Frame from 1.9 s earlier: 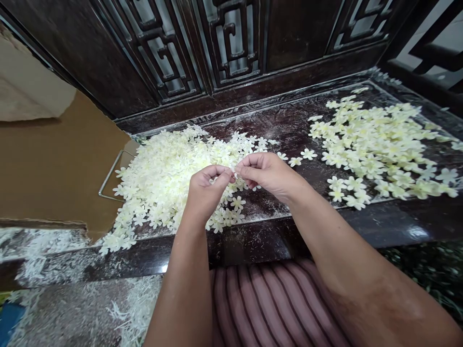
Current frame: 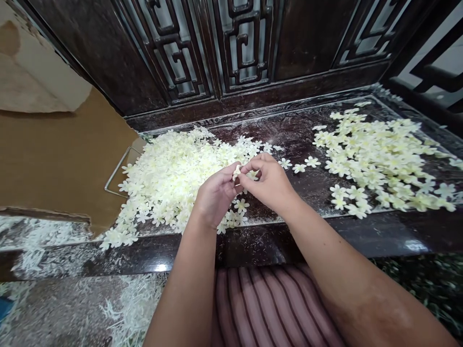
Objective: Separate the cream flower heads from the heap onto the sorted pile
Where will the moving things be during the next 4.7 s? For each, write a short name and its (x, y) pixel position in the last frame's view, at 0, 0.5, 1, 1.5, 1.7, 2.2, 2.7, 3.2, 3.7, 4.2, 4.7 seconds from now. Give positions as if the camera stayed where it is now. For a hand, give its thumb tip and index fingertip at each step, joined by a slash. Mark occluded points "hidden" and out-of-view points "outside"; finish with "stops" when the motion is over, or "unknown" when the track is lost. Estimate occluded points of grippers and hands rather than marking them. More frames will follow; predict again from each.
left hand: (233, 173)/(245, 163) (241, 176)/(245, 170) (237, 174)/(240, 169) (237, 171)/(231, 167) (240, 173)/(240, 172) (243, 173)/(244, 172) (244, 173)/(244, 171) stops

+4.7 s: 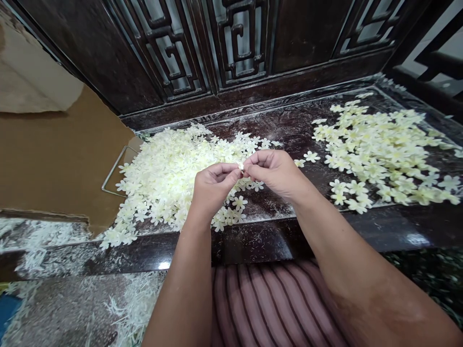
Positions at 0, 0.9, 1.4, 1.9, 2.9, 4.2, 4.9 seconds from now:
left hand: (244, 172)/(242, 169) (242, 171)/(242, 169) (242, 170)/(243, 170) (238, 172)/(239, 173) (233, 173)/(239, 176) (238, 165)/(237, 164) (239, 166)/(237, 165)

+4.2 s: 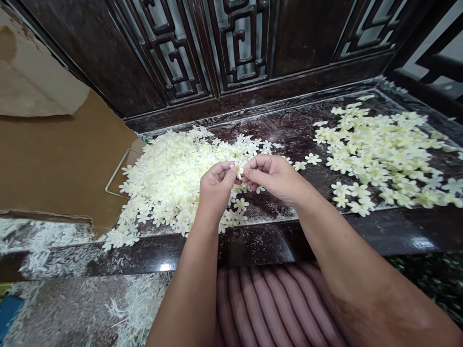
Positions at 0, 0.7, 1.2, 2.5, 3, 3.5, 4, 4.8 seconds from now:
left hand: (239, 168)/(238, 167) (240, 168)/(238, 167) (240, 171)/(240, 168) (246, 174)/(245, 174) (242, 175)/(243, 175) (241, 177)/(245, 180) (228, 164)/(229, 159) (246, 172)/(248, 162)
right hand: (241, 174)/(243, 178) (241, 176)/(242, 179) (245, 179)/(246, 180) (247, 177)/(247, 178) (246, 178)/(245, 179) (246, 176)/(250, 180) (242, 171)/(246, 178) (244, 168)/(249, 170)

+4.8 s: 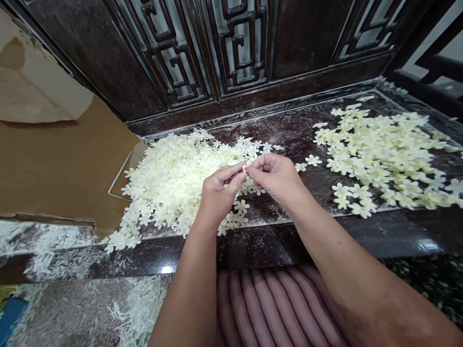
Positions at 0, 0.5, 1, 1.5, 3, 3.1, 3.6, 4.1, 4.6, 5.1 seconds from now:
small cream flower head: (246, 168) (244, 168) (243, 169) (244, 169) (239, 174) stops
left hand: (246, 175)/(248, 164) (247, 177)/(250, 166) (248, 177)/(250, 166) (248, 178)/(250, 167) (241, 174)/(240, 170) (239, 174)/(240, 172) (239, 174)/(239, 174) (237, 174)/(238, 174) stops
right hand: (245, 170)/(249, 172) (238, 171)/(243, 175) (238, 173)/(243, 175) (239, 173)/(244, 176) (234, 179)/(240, 178) (232, 179)/(239, 178) (233, 178)/(239, 176) (234, 176)/(239, 175) (235, 178)/(239, 176) (241, 177)/(241, 177)

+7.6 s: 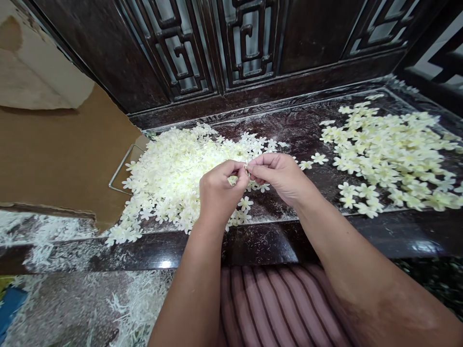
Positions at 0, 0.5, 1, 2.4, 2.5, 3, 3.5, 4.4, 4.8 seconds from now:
small cream flower head: (247, 170) (247, 170) (247, 169) (246, 167) (246, 167) (248, 168) (246, 165) (250, 158) (244, 166)
left hand: (241, 171)/(248, 171) (241, 172)/(249, 173) (241, 172)/(248, 172) (241, 171)/(247, 172) (241, 172)/(247, 172) (242, 172)/(247, 173) (237, 169)/(241, 170) (233, 166)/(238, 166) (241, 169)/(248, 167)
right hand: (244, 170)/(247, 172) (244, 170)/(246, 171) (245, 171)/(249, 171) (243, 170)/(247, 171) (244, 170)/(247, 171) (250, 172)/(250, 171) (244, 159)/(254, 170) (245, 157)/(255, 161) (240, 165)/(246, 170)

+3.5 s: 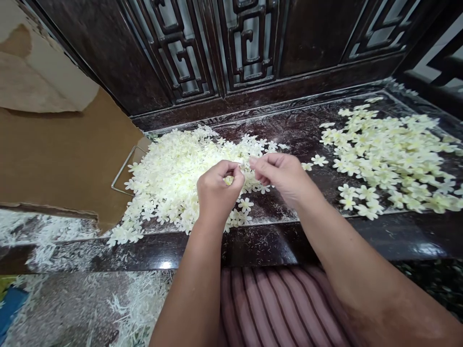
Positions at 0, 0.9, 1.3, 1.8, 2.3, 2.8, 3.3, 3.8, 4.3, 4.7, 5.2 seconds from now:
right hand: (245, 161)/(254, 171) (245, 159)/(255, 163) (240, 167)/(247, 171) (246, 169)/(247, 173) (242, 169)/(248, 174) (241, 169)/(246, 173) (241, 168)/(248, 174) (242, 169)/(245, 173) (236, 173)/(244, 175) stops

